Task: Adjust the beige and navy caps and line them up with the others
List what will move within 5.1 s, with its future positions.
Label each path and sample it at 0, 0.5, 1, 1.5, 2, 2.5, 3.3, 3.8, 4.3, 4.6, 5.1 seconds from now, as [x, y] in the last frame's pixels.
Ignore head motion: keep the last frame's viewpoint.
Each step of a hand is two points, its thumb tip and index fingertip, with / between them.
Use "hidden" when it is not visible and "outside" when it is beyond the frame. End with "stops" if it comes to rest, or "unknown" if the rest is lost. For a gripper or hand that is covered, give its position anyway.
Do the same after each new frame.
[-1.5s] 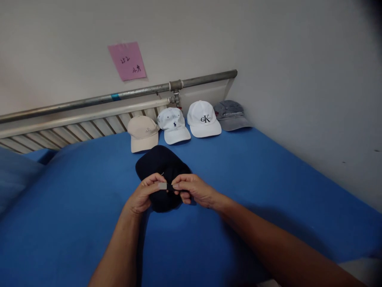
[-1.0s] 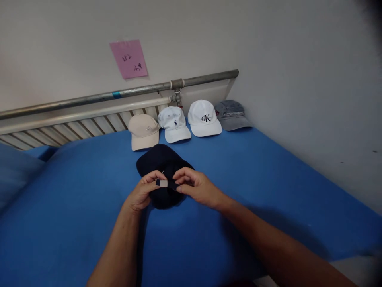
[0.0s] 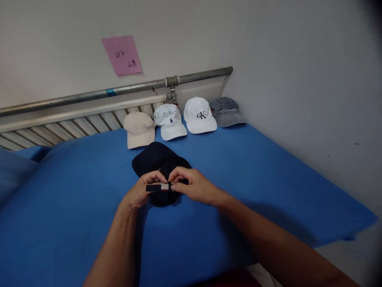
navy baseball cap: [160, 171] [161, 174] [167, 176] [176, 180] [179, 174] [180, 170] [179, 170] stops
left hand: [166, 184]/[164, 183] [158, 181]/[155, 179] [165, 184]/[162, 180] [167, 190]/[164, 188] [159, 177]/[158, 175] [163, 185]/[166, 189] [170, 187]/[171, 190] [165, 185]/[165, 182] [167, 191]/[164, 195] [167, 190]/[165, 201] [166, 192]/[163, 201]
right hand: [171, 187]/[170, 184] [188, 178]/[176, 175] [190, 184]/[181, 191] [188, 166]/[186, 157] [199, 155]/[197, 151] [177, 189]/[169, 183] [172, 194]/[170, 189] [177, 183]/[177, 179] [174, 189]/[175, 192] [172, 194]/[174, 196] [170, 191]/[175, 194]

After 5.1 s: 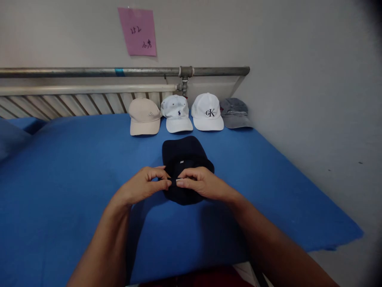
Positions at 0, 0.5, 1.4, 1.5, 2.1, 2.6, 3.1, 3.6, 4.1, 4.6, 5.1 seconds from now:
left hand: [172, 183]/[168, 191] [167, 182]/[169, 174] [172, 187]/[176, 183] [170, 184]/[176, 178] [171, 167]/[173, 166] [169, 172]/[170, 167] [171, 170]/[168, 162] [175, 170]/[171, 164] [175, 170]/[173, 165] [173, 171]/[170, 165] [173, 170]/[170, 164]
right hand: [176, 183]/[179, 186] [180, 176]/[183, 183] [179, 176]/[177, 176] [181, 174]/[179, 173] [182, 177]/[181, 180] [180, 187]/[177, 192] [181, 177]/[181, 180] [184, 176]/[184, 179] [181, 177]/[180, 182] [181, 177]/[178, 180] [185, 175]/[181, 169]

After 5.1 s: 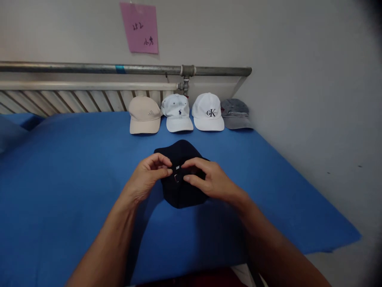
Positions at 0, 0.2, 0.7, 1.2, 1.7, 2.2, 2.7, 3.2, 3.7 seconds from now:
navy baseball cap: [182, 171] [182, 171] [182, 170] [180, 173] [183, 174] [188, 176] stops
left hand: [173, 171]/[169, 164] [173, 171]/[169, 165] [178, 182]/[179, 172] [164, 170]/[165, 164] [169, 172]/[170, 171] [176, 181]/[174, 180] [177, 182]/[175, 183] [173, 177]/[174, 181] [179, 181]/[175, 186]
right hand: [184, 176]/[181, 169] [184, 178]/[179, 174] [183, 178]/[184, 178] [197, 186]/[190, 182] [209, 167]/[208, 172] [215, 161]/[211, 160] [212, 157]/[212, 158] stops

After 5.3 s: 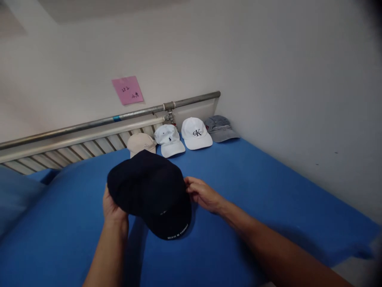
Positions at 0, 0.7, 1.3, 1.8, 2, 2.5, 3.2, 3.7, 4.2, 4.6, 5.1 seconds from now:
navy baseball cap: [152, 191] [161, 195] [154, 190] [158, 186] [161, 189] [169, 203] [175, 206] [169, 196] [165, 211] [165, 212] [167, 206]
left hand: [119, 180]/[122, 174] [146, 194]/[148, 185] [137, 193]/[137, 186] [137, 185]/[138, 179] [143, 187]/[144, 183] [152, 192]/[152, 187] [155, 195]/[155, 193] [141, 187]/[144, 181] [119, 194]/[135, 190] [122, 193]/[142, 189] [141, 185]/[146, 180]
right hand: [187, 191]/[183, 187] [181, 191]/[179, 187] [178, 185]/[174, 179] [180, 183]/[176, 177] [180, 183]/[178, 180] [187, 170]/[181, 173] [201, 160]/[189, 168] [187, 169]/[183, 173] [178, 184]/[180, 190] [177, 184]/[181, 190] [182, 175]/[178, 178]

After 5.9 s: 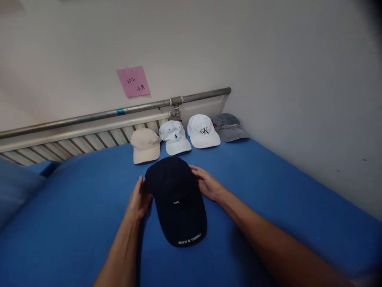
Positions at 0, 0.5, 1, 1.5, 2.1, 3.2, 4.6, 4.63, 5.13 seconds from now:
navy baseball cap: [176, 199] [177, 200] [176, 200] [175, 201] [176, 198] [189, 204] hidden hidden [115, 151]
left hand: [145, 176]/[153, 174] [150, 185]/[149, 179] [154, 197]/[152, 187] [151, 191]/[151, 188] [152, 189]/[152, 184] [179, 235]/[178, 225] unknown
right hand: [191, 171]/[188, 165] [195, 176]/[193, 169] [196, 181]/[192, 171] [194, 172]/[190, 175] [198, 168]/[190, 168] [200, 171]/[201, 167] [149, 206]/[143, 207] stops

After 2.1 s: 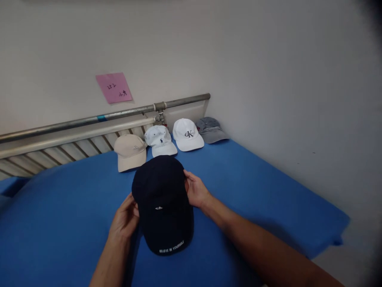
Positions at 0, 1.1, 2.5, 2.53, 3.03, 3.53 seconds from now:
navy baseball cap: [162, 203] [175, 208] hidden hidden [97, 159] [99, 160]
left hand: [137, 196]/[137, 191] [165, 240]/[164, 231] unknown
right hand: [182, 171]/[174, 172] [185, 174]/[186, 170] [135, 214]/[129, 216] [135, 215]/[129, 217] stops

